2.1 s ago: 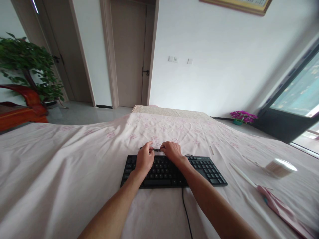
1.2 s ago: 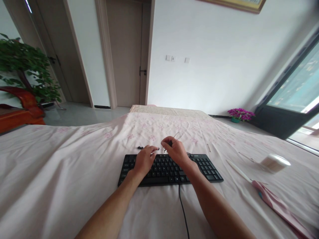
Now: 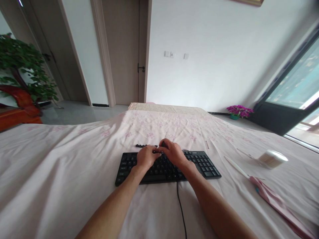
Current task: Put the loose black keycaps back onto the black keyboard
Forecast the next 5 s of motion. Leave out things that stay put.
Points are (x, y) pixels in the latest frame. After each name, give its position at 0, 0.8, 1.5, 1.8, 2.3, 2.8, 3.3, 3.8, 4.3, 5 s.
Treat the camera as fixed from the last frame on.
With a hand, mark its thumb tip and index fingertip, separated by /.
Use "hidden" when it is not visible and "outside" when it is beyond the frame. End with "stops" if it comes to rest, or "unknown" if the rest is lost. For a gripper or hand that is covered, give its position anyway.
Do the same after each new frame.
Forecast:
wire keycap puller: (164, 144) (162, 145) (163, 144) (168, 142) (164, 146) (163, 142) (165, 142) (172, 142) (167, 147) (164, 148)
left hand: (160, 154)/(160, 151) (160, 152)/(159, 152) (159, 154)/(159, 152) (157, 154)/(159, 146) (157, 152)/(158, 141) (156, 151)/(157, 150) (158, 152)/(158, 152) (154, 154)/(154, 158) (157, 155)/(160, 155) (161, 157)/(160, 157)
right hand: (160, 148)/(161, 147) (159, 149)/(158, 149) (160, 147)/(159, 147) (168, 143)/(164, 143) (162, 149)/(163, 150) (161, 145)/(162, 145) (161, 142)/(162, 143) (171, 139)/(167, 144) (164, 148)/(164, 150) (160, 152)/(160, 152)

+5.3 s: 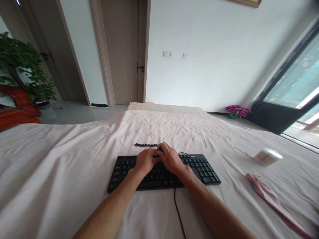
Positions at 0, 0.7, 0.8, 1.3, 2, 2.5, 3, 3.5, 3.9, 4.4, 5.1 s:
wire keycap puller: (161, 147) (163, 147) (163, 147) (165, 148) (162, 148) (168, 143) (166, 141) (171, 138) (176, 144) (171, 147) (171, 146)
black keycap: hidden hidden hidden hidden (160, 152) (163, 145) stops
left hand: (162, 156)/(160, 155) (161, 156)/(160, 156) (161, 155)/(159, 156) (161, 154)/(160, 155) (158, 153)/(159, 144) (156, 154)/(157, 150) (156, 153)/(157, 153) (156, 154)/(157, 154) (159, 156)/(162, 154) (165, 159)/(166, 153) (168, 156)/(166, 155)
right hand: (158, 151)/(157, 152) (160, 150)/(159, 151) (160, 151)/(160, 151) (162, 150)/(161, 151) (161, 150)/(161, 152) (166, 145)/(165, 145) (164, 146)/(163, 145) (169, 136)/(167, 142) (173, 143)/(170, 146) (169, 147)/(168, 151) (168, 149)/(167, 151)

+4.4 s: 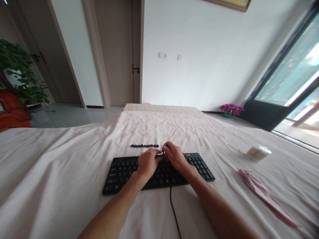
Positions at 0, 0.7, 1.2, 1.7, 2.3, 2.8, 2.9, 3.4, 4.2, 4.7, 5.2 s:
wire keycap puller: (166, 147) (166, 146) (168, 147) (166, 147) (167, 145) (165, 141) (165, 141) (174, 139) (171, 147) (170, 146) (169, 146)
black keycap: hidden hidden hidden (163, 152) (162, 150) (161, 146) stops
left hand: (161, 158)/(162, 152) (163, 155)/(162, 155) (163, 157)/(164, 153) (159, 154)/(161, 146) (157, 151)/(158, 146) (155, 152)/(158, 148) (155, 152)/(158, 149) (158, 154)/(160, 151) (163, 156)/(166, 152) (166, 157)/(167, 153) (166, 156)/(167, 153)
right hand: (164, 147)/(163, 150) (163, 149)/(162, 150) (168, 146)/(165, 149) (165, 148)/(162, 149) (164, 149)/(164, 149) (164, 146)/(163, 145) (164, 146)/(163, 145) (173, 135)/(169, 142) (167, 150)/(168, 148) (166, 151)/(167, 149) (164, 150)/(165, 150)

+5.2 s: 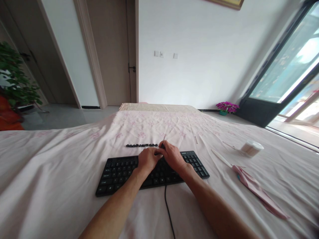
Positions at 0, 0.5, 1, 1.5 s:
wire keycap puller: (163, 145) (163, 145) (170, 140) (163, 150)
right hand: (159, 149)/(160, 149) (159, 148)/(160, 148) (168, 140)/(165, 142) (161, 153)/(162, 152)

